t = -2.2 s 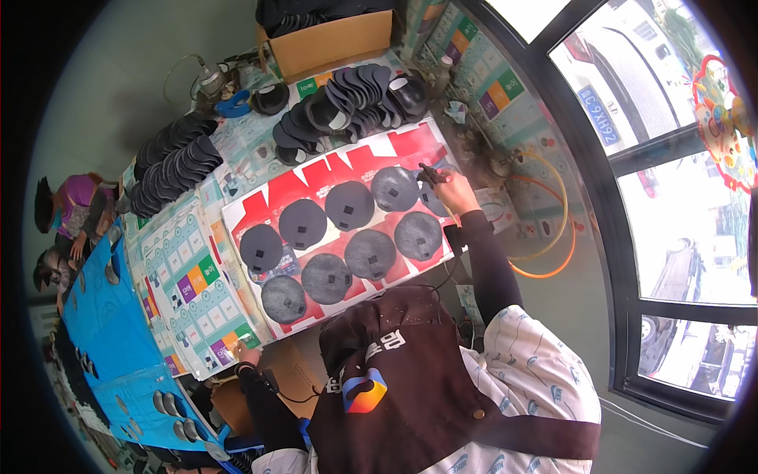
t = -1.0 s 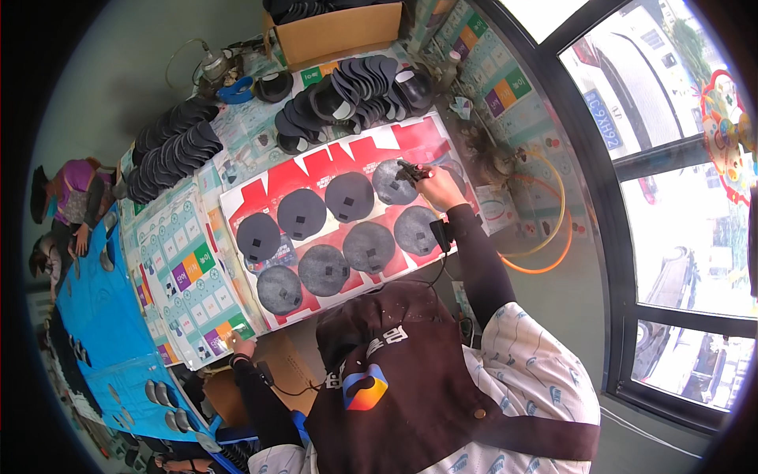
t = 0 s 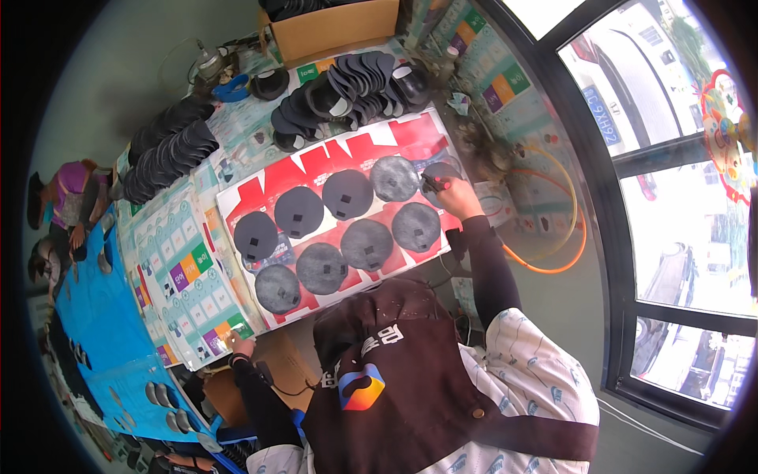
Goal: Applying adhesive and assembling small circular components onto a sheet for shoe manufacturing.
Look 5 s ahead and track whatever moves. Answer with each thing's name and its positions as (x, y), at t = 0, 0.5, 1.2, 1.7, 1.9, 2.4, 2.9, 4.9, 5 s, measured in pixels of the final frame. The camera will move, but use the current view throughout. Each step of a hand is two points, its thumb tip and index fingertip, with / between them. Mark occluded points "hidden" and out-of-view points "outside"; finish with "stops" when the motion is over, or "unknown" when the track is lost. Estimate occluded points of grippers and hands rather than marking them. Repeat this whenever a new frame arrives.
black spray gun: (434, 184) (372, 183) (367, 180) (388, 183) (377, 193) (374, 190) (379, 187) (314, 199) (314, 197)
right hand: (443, 189)/(438, 181) (375, 198)/(373, 191) (374, 187)/(369, 179) (395, 189)/(394, 183) (382, 199)/(383, 192) (376, 199)/(374, 192) (388, 194)/(383, 187) (322, 204)/(319, 199) (322, 201)/(319, 196)

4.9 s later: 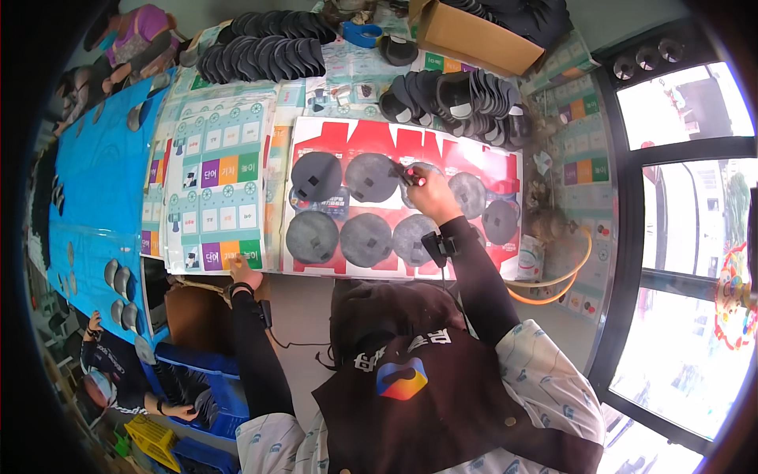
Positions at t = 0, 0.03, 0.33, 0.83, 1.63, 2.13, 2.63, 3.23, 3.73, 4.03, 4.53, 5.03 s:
black spray gun: (409, 174) (410, 172) (411, 184) (407, 183) (412, 182) (332, 167) (307, 178) (343, 172) (327, 178) (323, 190) (404, 210) (531, 263)
left hand: (256, 274)/(237, 253) (255, 274)/(238, 253) (256, 272)/(239, 251) (256, 272)/(238, 250) (255, 273)/(238, 251) (254, 273)/(239, 255) (247, 284)/(243, 258) (243, 283)/(240, 269) (250, 283)/(250, 277) (249, 284)/(251, 279) (260, 279)/(259, 274) (278, 258)/(276, 251)
right hand: (415, 182)/(411, 177) (417, 180)/(413, 174) (418, 193)/(416, 187) (410, 192)/(407, 189) (413, 194)/(412, 186) (353, 186)/(350, 177) (344, 187)/(338, 177) (367, 187)/(364, 175) (355, 195)/(352, 182) (352, 198)/(349, 187) (397, 232)/(402, 217) (525, 271)/(534, 269)

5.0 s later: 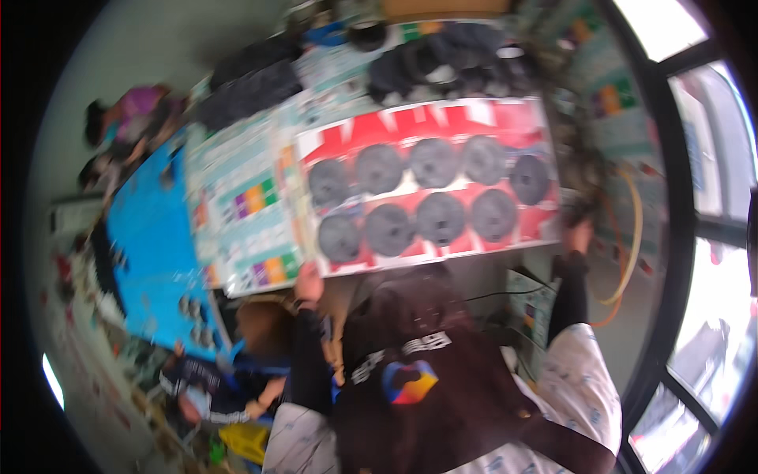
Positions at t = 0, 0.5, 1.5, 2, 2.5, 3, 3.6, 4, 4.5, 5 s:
dark grey round pad: (339, 238) (339, 238) (339, 238) (339, 238) (341, 242) (330, 249) (204, 207) (205, 204) (171, 184) (196, 190)
dark grey round pad: (388, 229) (388, 229) (388, 229) (388, 229) (385, 232) (368, 244) (227, 191) (249, 163) (213, 162) (238, 163)
left hand: (316, 267)/(314, 261) (319, 235)/(316, 219) (314, 236)/(308, 226) (324, 241)/(318, 218) (325, 229)/(324, 221) (321, 240)/(317, 238) (203, 209)/(197, 204) (208, 212)/(205, 213) (187, 198)/(181, 195) (207, 205)/(206, 202)
right hand: (571, 226)/(582, 221) (467, 226)/(463, 213) (398, 209)/(401, 204) (394, 209)/(399, 203) (399, 206)/(402, 202) (382, 238)/(391, 231) (247, 181)/(251, 178) (269, 159)/(275, 158) (236, 158)/(238, 155) (263, 168)/(265, 163)

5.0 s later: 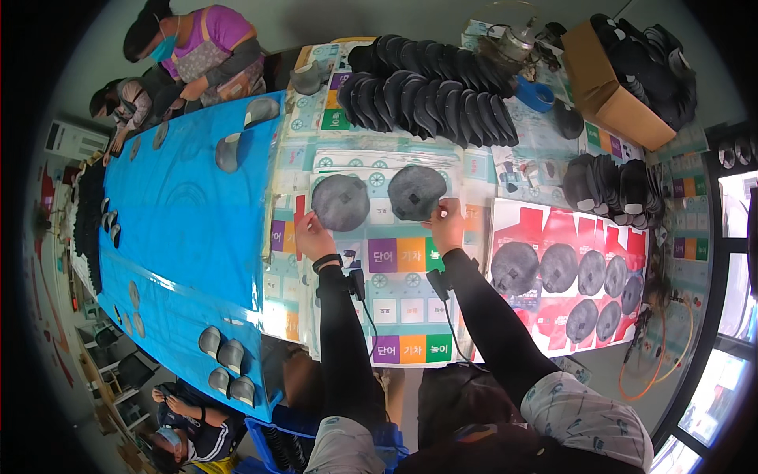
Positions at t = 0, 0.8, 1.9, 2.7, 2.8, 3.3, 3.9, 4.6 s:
dark grey round pad: (340, 203) (396, 216) stops
dark grey round pad: (417, 193) (441, 200) stops
dark grey round pad: (514, 268) (514, 268) (514, 268) hidden hidden hidden (508, 266) (342, 263)
dark grey round pad: (582, 320) (582, 320) (582, 320) (582, 320) (582, 320) (581, 319) (588, 318) (427, 266)
left hand: (313, 218)/(311, 213) (310, 251)/(304, 247) (526, 271)/(528, 258) (517, 267)/(519, 263) (515, 266)/(518, 263) (516, 265)/(517, 263) (517, 287)/(519, 281) (319, 273)/(312, 269)
right hand: (434, 211)/(439, 205) (443, 262)/(444, 248) (596, 325)/(599, 318) (576, 341)/(571, 344) (575, 341)/(571, 344) (573, 337)/(568, 341) (584, 331)/(583, 333) (453, 275)/(451, 272)

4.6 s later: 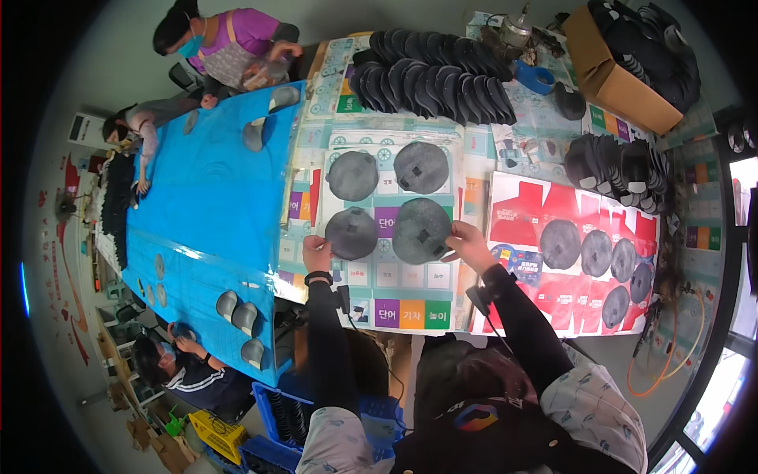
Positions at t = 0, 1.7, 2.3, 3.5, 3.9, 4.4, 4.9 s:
left hand: (331, 242)/(325, 239) (322, 259)/(317, 255) (489, 290)/(485, 278) (540, 224)/(539, 212) (503, 232)/(497, 228) (500, 254)/(496, 255) (519, 251)/(508, 258)
right hand: (446, 241)/(445, 238) (576, 306)/(574, 300) (624, 316)/(625, 312) (617, 296)/(620, 292) stops

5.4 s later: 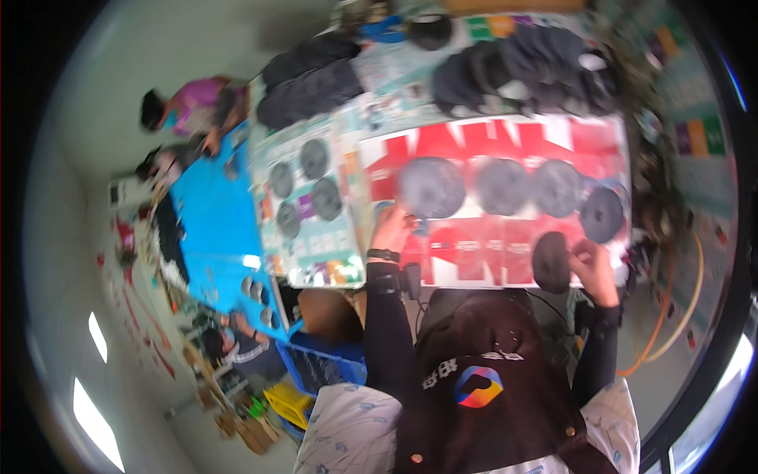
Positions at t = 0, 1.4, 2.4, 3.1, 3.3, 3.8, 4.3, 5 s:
dark grey round pad: (431, 188) (294, 261) stops
dark grey round pad: (551, 262) (326, 249) (338, 245) stops
left hand: (401, 207)/(404, 207) (296, 277)/(294, 273) (457, 171)/(454, 162) (474, 171)/(471, 161) (482, 176)/(483, 155) (486, 174)/(487, 162) (483, 160)/(481, 155) (486, 179)/(484, 177)
right hand: (570, 258)/(573, 254) (348, 249)/(350, 241) (575, 167)/(575, 165) (570, 166)/(573, 164) (572, 167)/(573, 157) (569, 176)/(570, 167) (568, 164)/(570, 164) (568, 183)/(568, 170)

